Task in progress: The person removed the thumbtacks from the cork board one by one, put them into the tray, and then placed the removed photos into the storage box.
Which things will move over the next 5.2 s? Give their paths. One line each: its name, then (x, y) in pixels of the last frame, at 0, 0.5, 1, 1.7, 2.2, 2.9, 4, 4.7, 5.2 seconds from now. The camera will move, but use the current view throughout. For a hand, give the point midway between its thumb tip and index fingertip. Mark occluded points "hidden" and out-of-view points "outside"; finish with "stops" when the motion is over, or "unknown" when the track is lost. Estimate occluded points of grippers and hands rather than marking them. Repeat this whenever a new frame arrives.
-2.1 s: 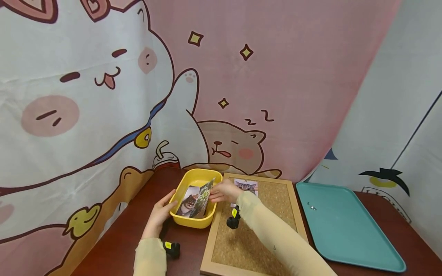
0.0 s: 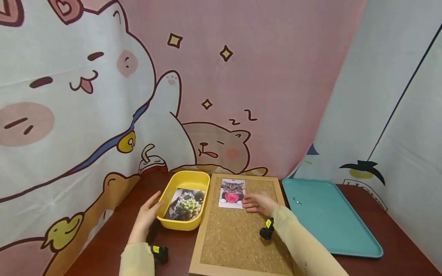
left hand: (165, 198) (181, 182) (223, 191) (242, 199) (239, 207) stops
right hand: (249, 197) (250, 198) (250, 199) (250, 198) (250, 198) (247, 187) (240, 182) stops

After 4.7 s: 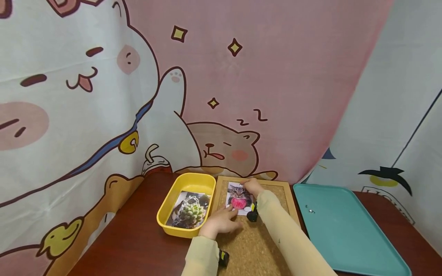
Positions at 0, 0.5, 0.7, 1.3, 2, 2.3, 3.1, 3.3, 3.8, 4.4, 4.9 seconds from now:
small metal thumbtack: (241, 184) (241, 184) (241, 184) (241, 184) hidden hidden (240, 184) (241, 184) (245, 182) (258, 178) (278, 179)
right hand: (248, 186) (247, 186) (247, 186) (246, 185) (247, 186) (247, 186) (247, 185) (246, 185) (250, 182) (263, 180) (283, 179)

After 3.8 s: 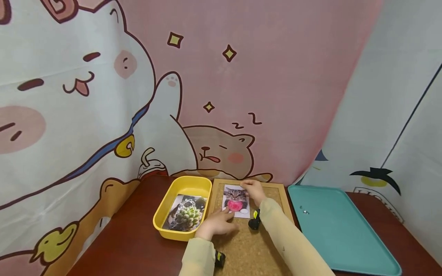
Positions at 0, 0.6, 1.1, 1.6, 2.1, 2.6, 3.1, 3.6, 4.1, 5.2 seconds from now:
small metal thumbtack: (240, 184) (254, 180) (273, 180) (294, 186) (303, 200) (305, 207) stops
right hand: (245, 184) (259, 182) (277, 180) (299, 187) (309, 200) (312, 207) (312, 209) (305, 195) (272, 189) (258, 191)

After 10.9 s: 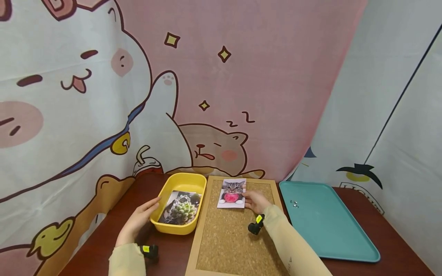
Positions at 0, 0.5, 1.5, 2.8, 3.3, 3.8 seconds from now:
photo of cat with pink heart: (232, 193) (232, 194) (232, 193) (206, 188) (199, 192) (192, 195)
right hand: (247, 194) (247, 194) (247, 193) (221, 187) (212, 190) (205, 191)

